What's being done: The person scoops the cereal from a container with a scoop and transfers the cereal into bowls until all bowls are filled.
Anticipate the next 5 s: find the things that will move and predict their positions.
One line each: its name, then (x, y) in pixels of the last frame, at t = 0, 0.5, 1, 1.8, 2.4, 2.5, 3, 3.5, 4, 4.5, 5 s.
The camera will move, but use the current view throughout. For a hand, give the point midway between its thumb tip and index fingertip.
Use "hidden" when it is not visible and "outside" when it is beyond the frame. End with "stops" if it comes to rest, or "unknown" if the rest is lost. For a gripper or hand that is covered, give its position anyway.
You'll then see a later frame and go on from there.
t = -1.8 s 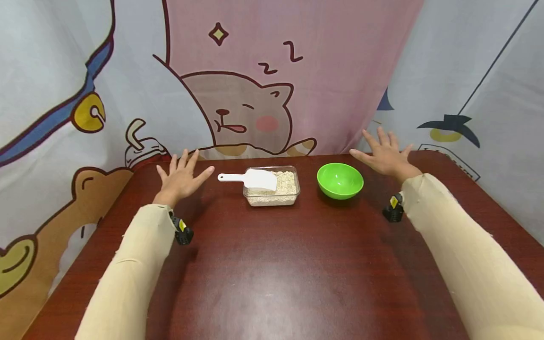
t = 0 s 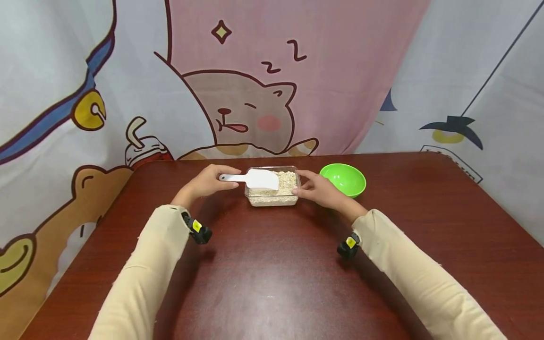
white plastic scoop: (257, 179) (256, 178) (255, 173) (262, 178) (269, 180) (269, 180) (271, 181) (272, 180) (268, 178) (269, 173) (282, 165)
left hand: (244, 179) (243, 177) (247, 168) (252, 174) (261, 180) (261, 181) (263, 182) (263, 181) (258, 180) (257, 175) (267, 167)
right hand: (301, 182) (303, 183) (303, 183) (303, 183) (303, 182) (303, 182) (302, 183) (303, 182) (303, 182) (309, 179) (347, 164)

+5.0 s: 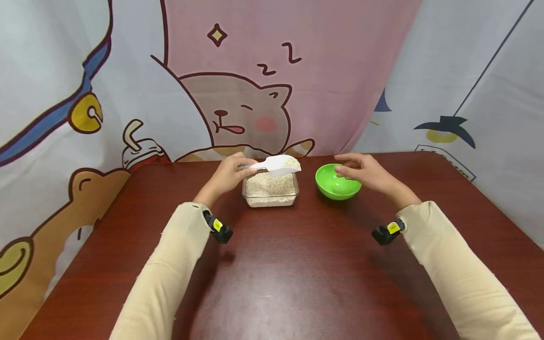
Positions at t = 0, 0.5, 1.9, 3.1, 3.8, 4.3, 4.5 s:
white plastic scoop: (278, 165) (301, 164) (328, 172) (329, 167) (309, 158) (285, 159) (275, 160)
left hand: (263, 168) (287, 166) (318, 168) (321, 156) (296, 156) (271, 159) (261, 161)
right hand: (342, 164) (365, 169) (362, 178) (362, 179) (366, 178) (340, 177) (324, 181)

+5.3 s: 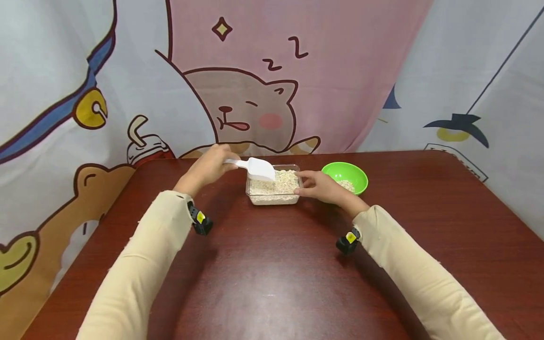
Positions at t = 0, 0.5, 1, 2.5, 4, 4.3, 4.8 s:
white plastic scoop: (257, 168) (252, 166) (259, 171) (271, 179) (269, 174) (277, 170) (296, 165)
left hand: (244, 165) (243, 162) (250, 167) (264, 182) (257, 176) (263, 171) (281, 167)
right hand: (302, 183) (302, 183) (302, 183) (302, 183) (302, 183) (311, 180) (347, 167)

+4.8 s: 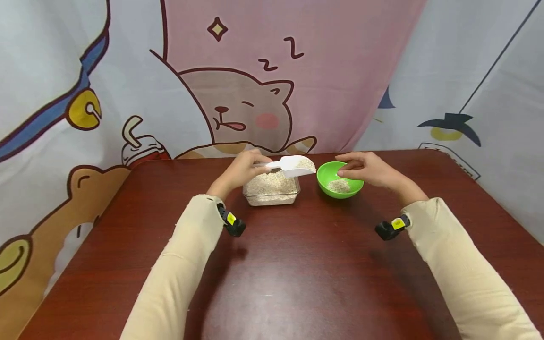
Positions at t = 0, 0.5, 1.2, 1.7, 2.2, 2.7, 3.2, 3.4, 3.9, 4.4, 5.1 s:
white plastic scoop: (292, 165) (310, 166) (313, 169) (313, 165) (316, 164) (326, 164) (333, 170) (333, 170) (324, 169) (322, 166) (298, 159)
left hand: (278, 168) (294, 168) (300, 167) (302, 162) (306, 160) (317, 161) (326, 164) (325, 163) (318, 159) (313, 156) (283, 157)
right hand: (343, 166) (366, 168) (363, 177) (364, 177) (364, 177) (364, 177) (364, 177) (363, 177) (363, 177) (363, 177) (350, 169)

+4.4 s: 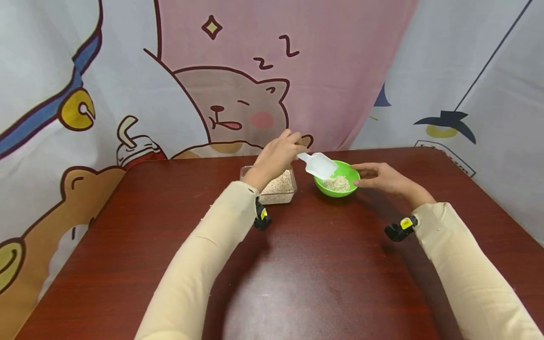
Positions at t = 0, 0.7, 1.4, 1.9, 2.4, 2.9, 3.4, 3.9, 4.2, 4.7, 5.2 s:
white plastic scoop: (318, 164) (294, 158) (258, 165) (248, 171) (242, 167) (251, 174) (255, 176) (259, 178) (261, 179) stops
left hand: (309, 155) (279, 156) (245, 162) (235, 166) (234, 160) (244, 165) (246, 172) (251, 177) (253, 179) stops
right hand: (360, 175) (346, 167) (300, 179) (295, 181) stops

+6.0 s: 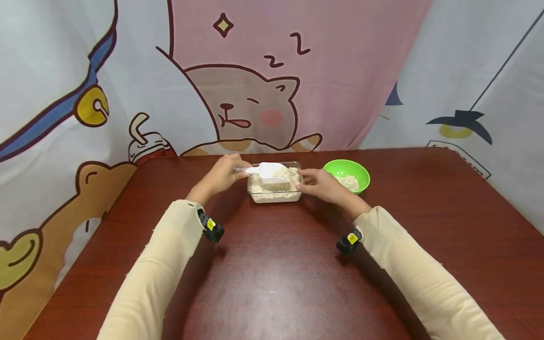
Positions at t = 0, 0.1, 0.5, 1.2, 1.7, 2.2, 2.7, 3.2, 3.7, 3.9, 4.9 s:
white plastic scoop: (269, 172) (269, 171) (276, 168) (304, 160) (317, 161) (320, 162) (324, 161) (328, 162) (331, 167) (334, 169) (329, 162)
left hand: (257, 171) (257, 170) (263, 167) (290, 161) (303, 161) (308, 160) (314, 157) (318, 155) (323, 160) (328, 161) (319, 153)
right hand: (303, 179) (304, 179) (325, 170) (368, 163) (367, 172) stops

